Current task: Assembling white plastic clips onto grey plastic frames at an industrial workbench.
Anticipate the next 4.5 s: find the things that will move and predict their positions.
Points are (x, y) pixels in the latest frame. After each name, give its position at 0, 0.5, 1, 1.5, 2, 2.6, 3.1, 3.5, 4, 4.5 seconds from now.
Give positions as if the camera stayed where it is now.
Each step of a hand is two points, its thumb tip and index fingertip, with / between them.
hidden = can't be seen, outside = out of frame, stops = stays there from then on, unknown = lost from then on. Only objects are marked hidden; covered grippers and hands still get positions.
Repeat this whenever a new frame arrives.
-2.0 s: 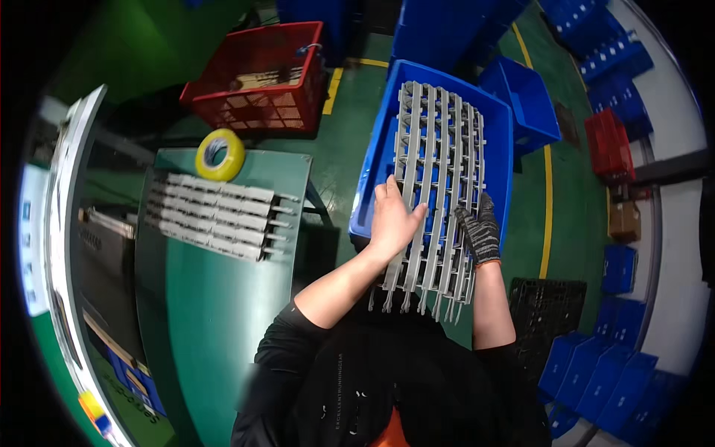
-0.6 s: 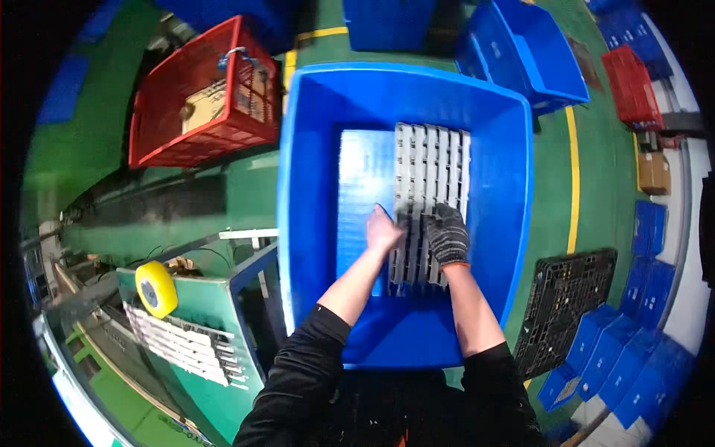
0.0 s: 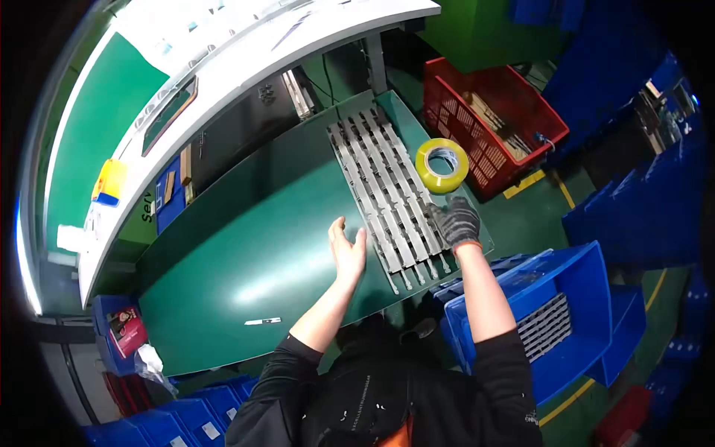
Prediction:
bundle of grey plastic frames: (387, 196) (366, 193) (356, 217) (549, 304) (520, 294) (530, 303) (523, 300) (513, 294) (526, 310) (526, 310)
left hand: (362, 231)/(341, 218) (349, 201)/(336, 186) (328, 223)/(312, 206) (529, 305)/(535, 272) (506, 290)/(506, 274) (508, 302)/(521, 286) (486, 346)/(498, 343) (493, 298)/(494, 274) (508, 326)/(504, 320) (379, 297)/(385, 292)
right hand: (431, 206)/(450, 197) (374, 207)/(399, 198) (364, 237)/(390, 226) (529, 327)/(535, 333) (504, 308)/(507, 317) (513, 330)/(515, 332) (497, 352)/(507, 361) (495, 346)/(509, 349) (468, 359)/(469, 358) (505, 347)/(508, 348)

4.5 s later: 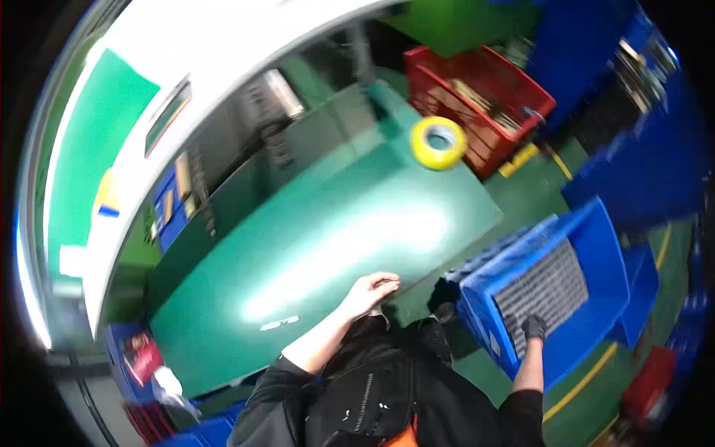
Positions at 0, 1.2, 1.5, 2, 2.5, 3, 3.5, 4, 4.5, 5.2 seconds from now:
small utility knife: (279, 323) (350, 279) (419, 271) (488, 294) (430, 277) (418, 276) (317, 276) (281, 295) (225, 276) (237, 305)
long grey plastic frame: hidden (233, 172) (249, 182) (256, 200) (256, 200) (244, 201) (249, 294) (256, 292) (232, 336) (239, 342)
left hand: (392, 285)/(397, 279) (276, 193)/(276, 178) (293, 200)/(284, 192) (424, 351)/(445, 336) (367, 299)/(367, 274) (309, 224)/(298, 209) (291, 314)/(273, 302) (275, 289)/(266, 288) (276, 373)/(281, 339) (265, 334)/(276, 321)
right hand: (523, 319)/(526, 319) (363, 291)/(367, 284) (426, 287)/(423, 283) (497, 295)/(500, 286) (445, 276)/(444, 264) (435, 271)/(432, 261) (344, 275)/(342, 272) (312, 296)/(314, 296) (261, 274)/(264, 275) (281, 296)/(286, 293)

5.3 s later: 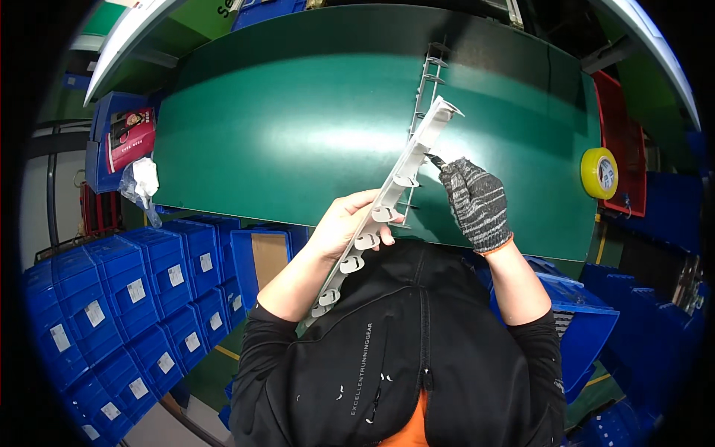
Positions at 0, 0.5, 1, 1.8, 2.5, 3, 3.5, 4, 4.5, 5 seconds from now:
small utility knife: (438, 163) (442, 174) (460, 175) (498, 169) (468, 168) (465, 174) (450, 179) (457, 168) (472, 149) (413, 191)
long grey plastic frame: (384, 210) (391, 207) (389, 205) (395, 202) (449, 180) (454, 180) (416, 180) (422, 172) (438, 142) (435, 139)
left hand: (382, 205)/(394, 194) (387, 204)/(400, 195) (388, 200)/(403, 190) (395, 199)/(413, 199) (394, 216)/(412, 190) (401, 217)/(421, 196) (413, 205)/(408, 210) (411, 200)/(409, 194) (389, 186)/(398, 193) (389, 180)/(398, 188)
right hand: (446, 178)/(447, 176) (451, 188)/(447, 183) (461, 187)/(459, 186) (488, 174)/(457, 163) (472, 174)/(462, 176) (464, 183)/(457, 177) (460, 190)/(458, 190) (444, 186)/(441, 185) (472, 155)/(466, 149) (417, 203)/(410, 214)

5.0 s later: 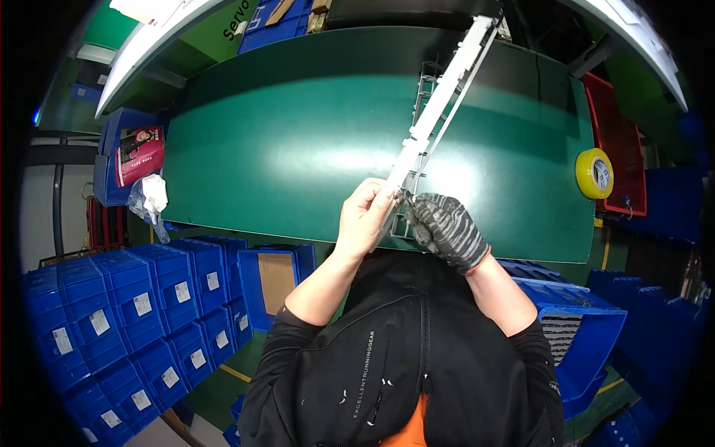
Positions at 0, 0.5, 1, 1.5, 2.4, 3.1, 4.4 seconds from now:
small utility knife: (411, 199) (473, 168) (419, 190) (416, 172) (387, 213) (393, 206) (405, 210)
long grey plastic frame: (425, 143) (458, 167) (393, 146) (362, 139) (370, 137) stops
long grey plastic frame: (421, 106) (421, 106) (421, 106) (413, 150) (314, 171) (352, 235) (368, 235)
left hand: (389, 190)/(397, 197) (400, 207)/(409, 216) (361, 180)/(386, 182) (339, 172)/(366, 173) (241, 98)/(257, 97) (379, 180)/(383, 186) (391, 186)/(398, 192)
right hand: (416, 210)/(410, 221) (454, 175)/(448, 177) (425, 196)/(421, 195) (412, 178)/(420, 178) (396, 243)/(386, 225) (395, 218)/(401, 217) (404, 223)/(400, 211)

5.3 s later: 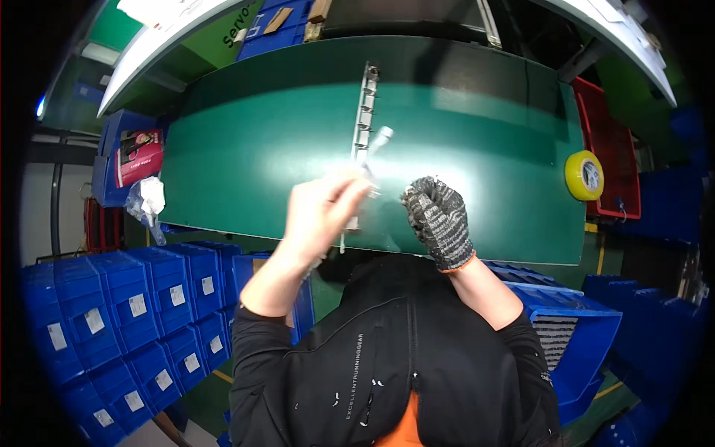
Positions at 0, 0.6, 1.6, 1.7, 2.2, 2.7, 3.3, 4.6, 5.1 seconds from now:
small utility knife: (411, 192) (437, 189) (388, 200) (389, 201) (394, 198) (394, 197) (404, 191) (447, 160) (471, 151)
long grey plastic frame: (352, 192) (339, 182) (359, 202) (359, 202) (360, 207) (354, 207) (357, 204) (394, 201) (417, 187)
left hand: (362, 184)/(363, 180) (201, 195)/(223, 218) (361, 170)/(380, 180) (361, 169)/(380, 180) (362, 172)/(380, 184) (352, 173)/(375, 186) (355, 171)/(373, 187) (394, 187)/(387, 171) (334, 167)/(333, 186)
right hand: (409, 194)/(406, 201) (450, 163)/(445, 164) (392, 209)/(401, 205) (390, 210)/(398, 206) (396, 208)/(405, 207) (399, 208)/(405, 206) (407, 201)/(407, 202) (430, 168)/(426, 174) (469, 153)/(462, 155)

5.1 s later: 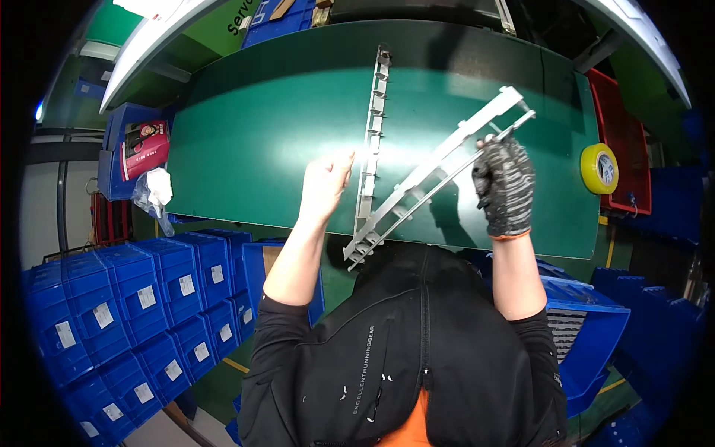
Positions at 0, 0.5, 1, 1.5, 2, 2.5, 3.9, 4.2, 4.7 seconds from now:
small utility knife: (492, 141) (505, 142) (430, 197) (449, 212) (470, 178) hidden hidden hidden hidden
long grey plastic frame: (373, 140) (373, 140) (373, 140) (373, 140) (373, 140) (373, 140) (277, 175) (215, 267) (356, 158)
long grey plastic frame: (436, 177) (437, 146) (449, 138) (453, 126) (469, 148) (585, 233) (396, 160) (328, 276) (469, 156)
left hand: (348, 154)/(348, 174) (364, 197)/(371, 209) (395, 182)/(403, 195) (414, 183)/(408, 187) (444, 207)/(443, 188) (509, 171)/(510, 134) (285, 209)/(273, 200) (228, 277)/(215, 276) (358, 159)/(356, 150)
right hand: (490, 143)/(482, 144) (503, 144)/(496, 139) (436, 208)/(430, 205) (449, 206)/(441, 229) (460, 187)/(470, 172) (556, 269)/(570, 260) (430, 202)/(432, 198) (366, 249)/(370, 247) (481, 193)/(485, 181)

